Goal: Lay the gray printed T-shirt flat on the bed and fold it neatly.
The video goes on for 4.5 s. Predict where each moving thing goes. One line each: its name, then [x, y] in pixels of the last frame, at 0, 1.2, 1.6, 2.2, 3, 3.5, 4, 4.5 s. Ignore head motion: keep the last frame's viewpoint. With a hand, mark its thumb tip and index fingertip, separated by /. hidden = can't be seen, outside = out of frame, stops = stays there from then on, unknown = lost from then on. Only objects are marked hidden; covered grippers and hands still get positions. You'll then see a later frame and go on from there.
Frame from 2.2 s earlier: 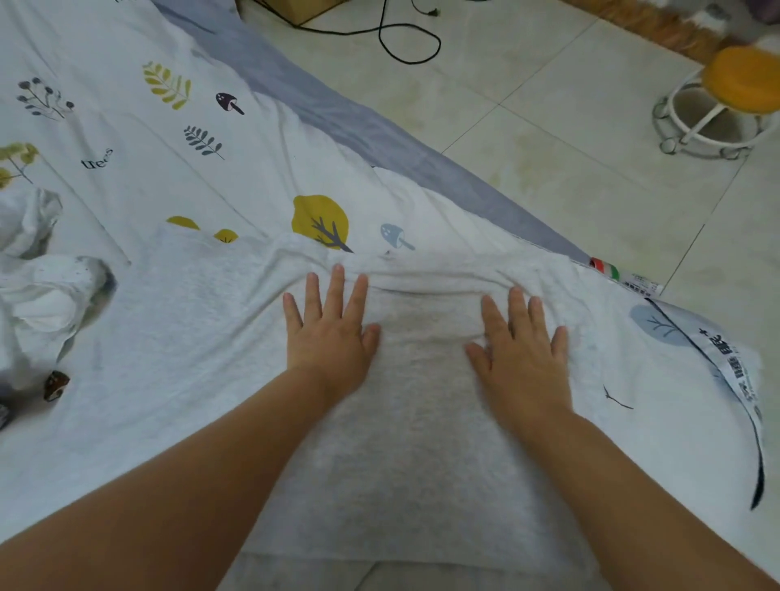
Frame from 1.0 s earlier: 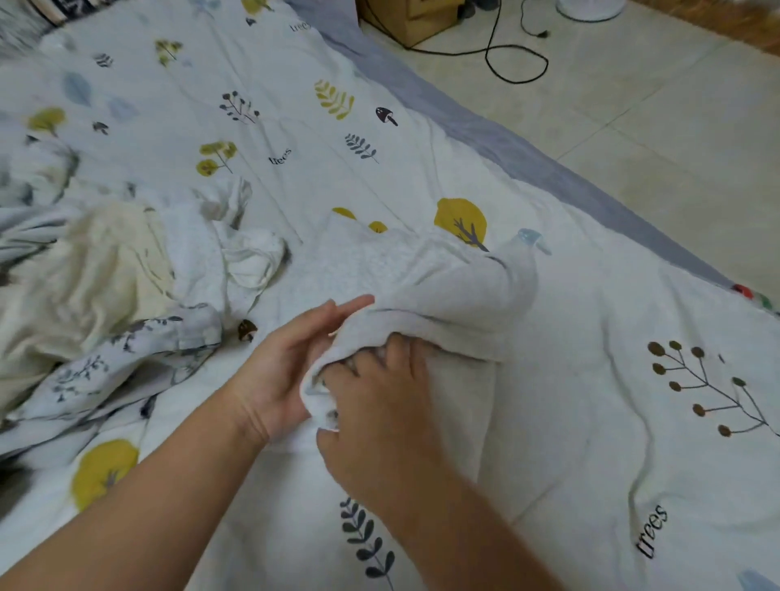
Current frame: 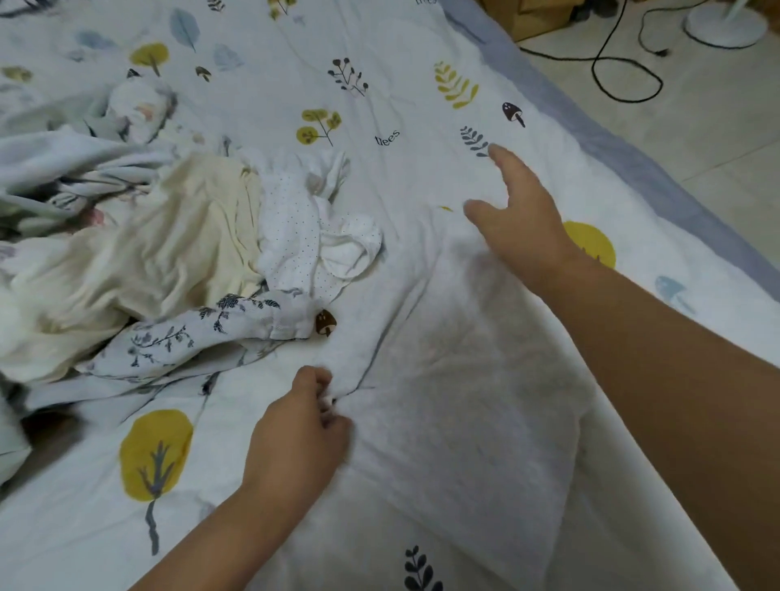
light gray T-shirt: [463, 390] [537, 476] [547, 494] [573, 511] [518, 386] [518, 381] [561, 456] hidden
left hand: [335, 407]/[329, 364] [518, 451]/[506, 383] [504, 501]/[490, 434] outside/[464, 562] [479, 381]/[468, 331] [419, 349]/[361, 332] [442, 402]/[405, 344] unknown
right hand: [468, 201]/[484, 150] [539, 445]/[559, 393] [584, 493]/[586, 455] outside [529, 374]/[542, 329] [604, 354]/[624, 341] [623, 419]/[630, 409] unknown

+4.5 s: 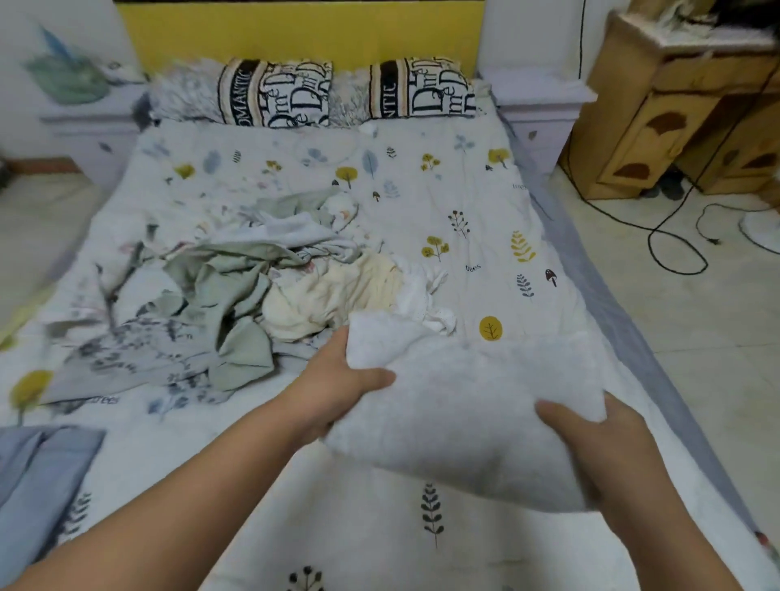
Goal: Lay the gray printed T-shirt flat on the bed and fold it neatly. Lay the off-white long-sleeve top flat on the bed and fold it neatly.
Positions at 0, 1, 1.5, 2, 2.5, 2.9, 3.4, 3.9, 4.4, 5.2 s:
light gray T-shirt: [469, 414] outside outside outside outside outside outside outside outside hidden
left hand: [399, 370]/[377, 321] outside outside outside outside outside outside outside outside [246, 323]/[252, 313]
right hand: [534, 401]/[546, 392] outside outside outside outside outside outside outside [103, 421]/[138, 417] [313, 315]/[313, 276]

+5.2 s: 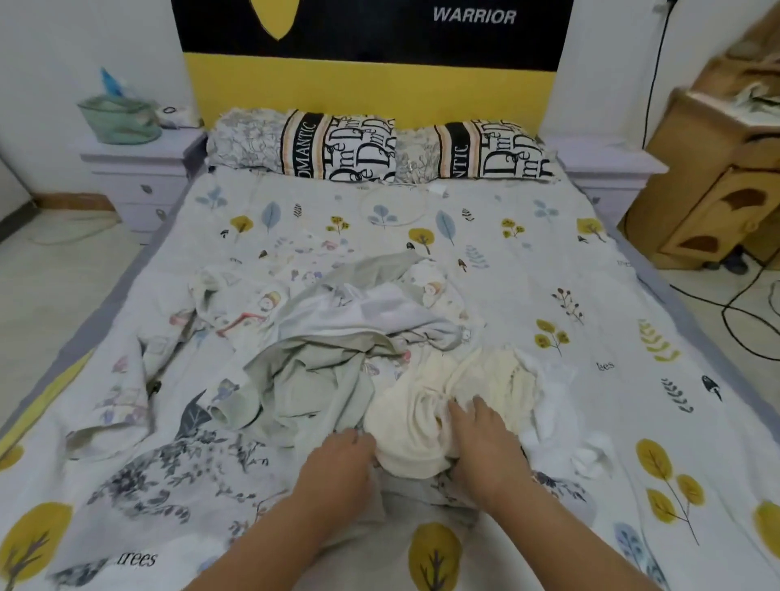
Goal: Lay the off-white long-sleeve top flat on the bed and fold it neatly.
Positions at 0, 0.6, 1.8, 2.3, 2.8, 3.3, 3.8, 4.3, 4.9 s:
off-white long-sleeve top: [445, 402] [463, 442] hidden hidden hidden hidden hidden hidden hidden
left hand: [367, 462]/[370, 444] [432, 488]/[419, 484] unknown
right hand: [457, 453]/[451, 391] [463, 493]/[469, 499] unknown

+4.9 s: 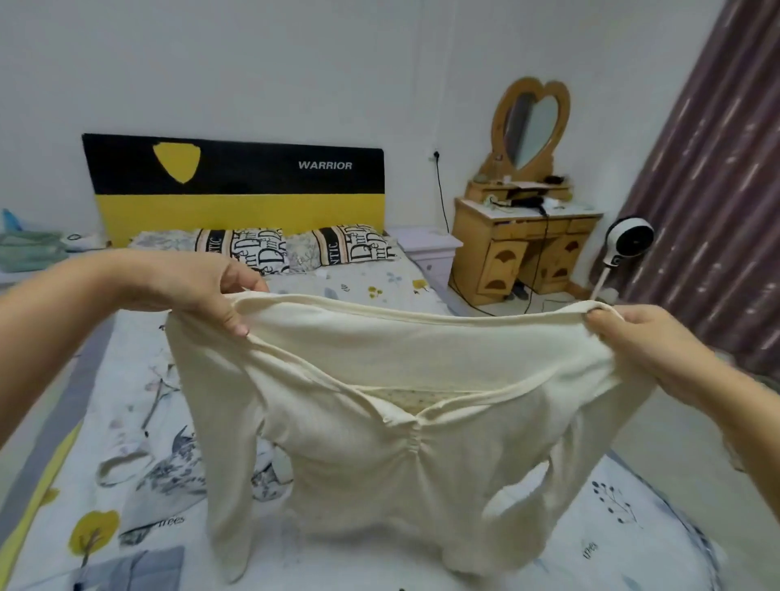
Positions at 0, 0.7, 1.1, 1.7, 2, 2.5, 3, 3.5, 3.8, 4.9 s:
off-white long-sleeve top: [412, 439] [515, 381] [522, 382] [505, 456] [481, 476] [478, 466] [465, 487] [463, 487] [463, 487] [458, 503]
gray floral garment: [171, 481] [171, 481] [171, 481] [171, 481] [171, 481] [171, 481] [171, 481] [295, 424] [269, 402] [326, 408]
left hand: [239, 353]/[260, 323] [328, 286]/[368, 284] [315, 328]/[353, 323] [382, 385]/[376, 393] [396, 428]/[398, 431] [403, 405]/[404, 409] [435, 448]/[422, 433] [359, 436]/[357, 423] [317, 381]/[292, 376] [412, 438]/[415, 433]
right hand: [578, 312]/[572, 341] [628, 295]/[622, 309] [645, 321]/[630, 329] [584, 372]/[608, 380] [548, 434]/[560, 435] [533, 404]/[538, 408] [472, 463]/[477, 462] [475, 455]/[471, 444] [473, 467]/[478, 466] [501, 442]/[492, 427]

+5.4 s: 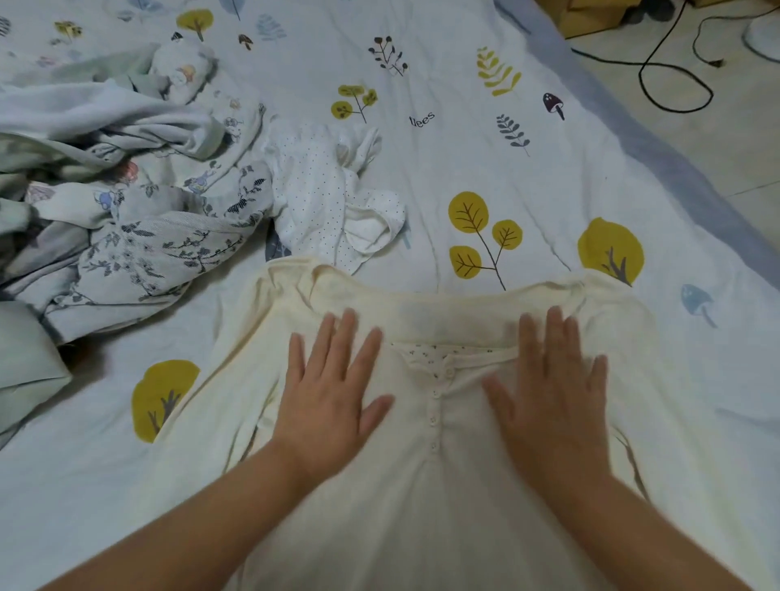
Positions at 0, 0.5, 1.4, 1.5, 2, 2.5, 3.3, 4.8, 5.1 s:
off-white long-sleeve top: [433, 445] [433, 445] [458, 509] [459, 502] [458, 477] [438, 484] [429, 499] [423, 513] [425, 507]
left hand: [384, 381]/[368, 329] [373, 475]/[361, 410] outside [282, 556]/[296, 588] [314, 352]/[342, 328] [231, 299]/[256, 291] [237, 365]/[221, 349] [316, 483]/[303, 442] [277, 470]/[281, 462]
right hand: [494, 364]/[532, 325] [442, 475]/[477, 407] outside outside [350, 558]/[354, 505] outside outside [485, 571]/[495, 560] [509, 519]/[519, 551]

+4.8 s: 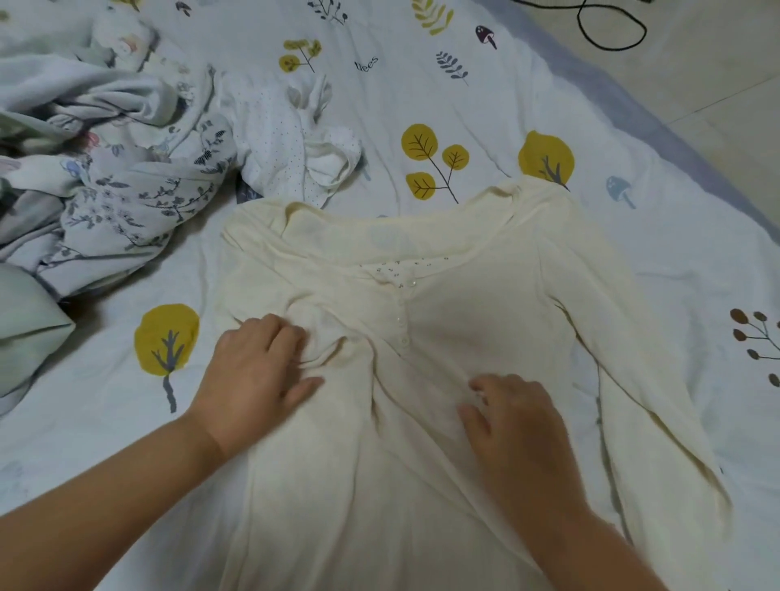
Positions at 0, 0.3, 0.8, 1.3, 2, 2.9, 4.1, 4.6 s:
off-white long-sleeve top: [408, 396] [405, 386] [402, 381] [405, 380] [409, 397] [428, 397] [423, 386] [414, 377]
left hand: [312, 376]/[296, 348] [276, 369]/[279, 364] [295, 333]/[312, 327] [352, 334]/[337, 290] [360, 388]/[350, 390] [544, 382]/[546, 377] [405, 391]/[407, 400] [390, 373]/[396, 391]
right hand: [459, 412]/[467, 406] [473, 368]/[484, 390] [471, 404]/[472, 377] [497, 423]/[505, 444] [546, 438]/[576, 413] [677, 450]/[694, 462] [535, 281]/[525, 263] [552, 283]/[562, 291]

